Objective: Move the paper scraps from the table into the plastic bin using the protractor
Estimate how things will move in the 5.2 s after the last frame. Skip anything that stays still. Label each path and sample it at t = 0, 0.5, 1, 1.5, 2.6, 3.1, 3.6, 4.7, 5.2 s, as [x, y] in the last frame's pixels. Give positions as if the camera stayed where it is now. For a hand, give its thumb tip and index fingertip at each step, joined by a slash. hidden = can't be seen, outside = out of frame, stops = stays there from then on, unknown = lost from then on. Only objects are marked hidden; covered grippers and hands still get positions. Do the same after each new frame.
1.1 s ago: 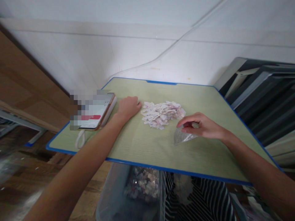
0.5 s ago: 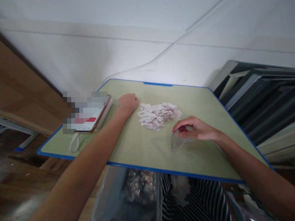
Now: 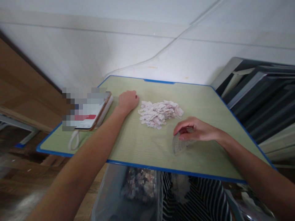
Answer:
clear plastic protractor: [181, 142] [186, 149] [183, 151] [176, 141] [178, 142] [178, 142] [178, 142] [169, 131] [153, 146]
right hand: [176, 140]/[173, 138] [182, 147]/[178, 145] [177, 149]/[174, 147] [172, 139]/[170, 135] [192, 217]/outside unknown

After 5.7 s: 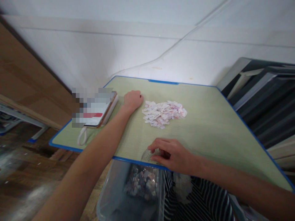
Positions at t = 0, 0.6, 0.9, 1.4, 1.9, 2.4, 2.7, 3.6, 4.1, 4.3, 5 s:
clear plastic protractor: [151, 157] [154, 157] [155, 158] [159, 160] [172, 133] [188, 109] [191, 112] [188, 126] [190, 128] [195, 133] [205, 166]
white paper scrap: hidden hidden hidden hidden hidden hidden hidden [177, 135] [183, 139] [190, 147] [217, 182]
right hand: [152, 157]/[149, 156] [154, 159]/[149, 155] [155, 157]/[151, 158] [155, 164]/[151, 159] [169, 137]/[169, 123] [188, 110]/[187, 105] [191, 113]/[191, 105] [189, 128]/[182, 124] [194, 128]/[187, 125] [198, 135]/[190, 131] [212, 161]/[202, 164]

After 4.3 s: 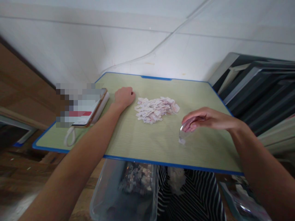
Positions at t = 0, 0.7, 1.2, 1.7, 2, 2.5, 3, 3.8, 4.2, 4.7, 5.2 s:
clear plastic protractor: [188, 128] [198, 158] [181, 120] [188, 105] [191, 105] [189, 115] [164, 130] [166, 127] [188, 107] [187, 108] [183, 109]
white paper scrap: [182, 141] [206, 173] hidden hidden hidden hidden hidden hidden hidden hidden hidden
right hand: [189, 129]/[181, 126] [202, 154]/[193, 157] [184, 122]/[178, 117] [185, 109]/[183, 101] [190, 109]/[187, 102] [188, 114]/[185, 110] [165, 131]/[159, 125] [169, 128]/[163, 123] [186, 108]/[184, 104] [184, 111]/[181, 105] [181, 111]/[178, 106]

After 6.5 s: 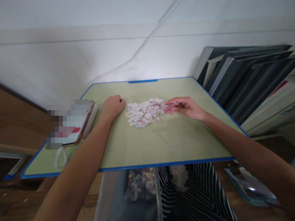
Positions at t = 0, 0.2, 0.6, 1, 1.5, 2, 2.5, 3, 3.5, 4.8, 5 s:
clear plastic protractor: [170, 109] [168, 112] [170, 112] [169, 118] [171, 107] [168, 111] [168, 115] [169, 112] [169, 111] [159, 130] [164, 131]
pink paper scrap: [159, 119] [159, 122] [162, 129] [162, 129] [158, 119] [159, 123] [160, 129] [158, 122] [159, 127] [157, 142] [157, 142]
right hand: [169, 113]/[164, 107] [168, 115]/[164, 110] [169, 115]/[165, 109] [171, 117]/[166, 112] [168, 113]/[165, 106] [168, 115]/[164, 109] [168, 117]/[164, 111] [169, 115]/[165, 109] [169, 114]/[165, 108] [161, 131]/[155, 126] [164, 133]/[158, 129]

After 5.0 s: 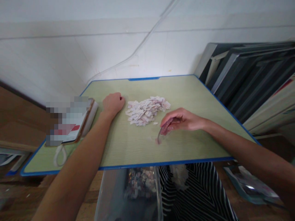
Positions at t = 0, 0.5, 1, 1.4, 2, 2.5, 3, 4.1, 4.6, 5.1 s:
clear plastic protractor: [165, 130] [159, 124] [155, 142] [140, 157] [165, 111] [167, 115] [166, 115] [172, 117] stops
pink paper scrap: [158, 141] [155, 140] [150, 151] [142, 167] hidden hidden hidden hidden hidden hidden
small cream paper scrap: [155, 123] [155, 123] [155, 123] [155, 123] [155, 123] [155, 123] [155, 123] [163, 130] [166, 126] [164, 125]
right hand: [165, 132]/[159, 128] [159, 127]/[163, 126] [155, 144]/[166, 145] [145, 160]/[157, 157] [165, 113]/[162, 116] [166, 112]/[169, 115] [165, 112]/[170, 115] [173, 114]/[177, 119] [173, 113]/[176, 118] [172, 113]/[173, 116]

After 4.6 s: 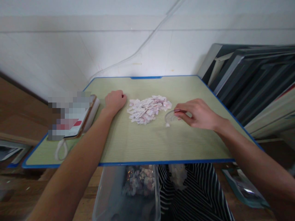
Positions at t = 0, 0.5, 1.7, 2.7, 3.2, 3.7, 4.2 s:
small cream paper scrap: [167, 125] [165, 124] [164, 124] [161, 121] [163, 124] stops
right hand: [174, 113]/[178, 118] [173, 113]/[174, 116] [172, 115]/[173, 119] [170, 118]/[169, 120] [174, 114]/[175, 119] [174, 114]/[176, 119] [175, 113]/[178, 118]

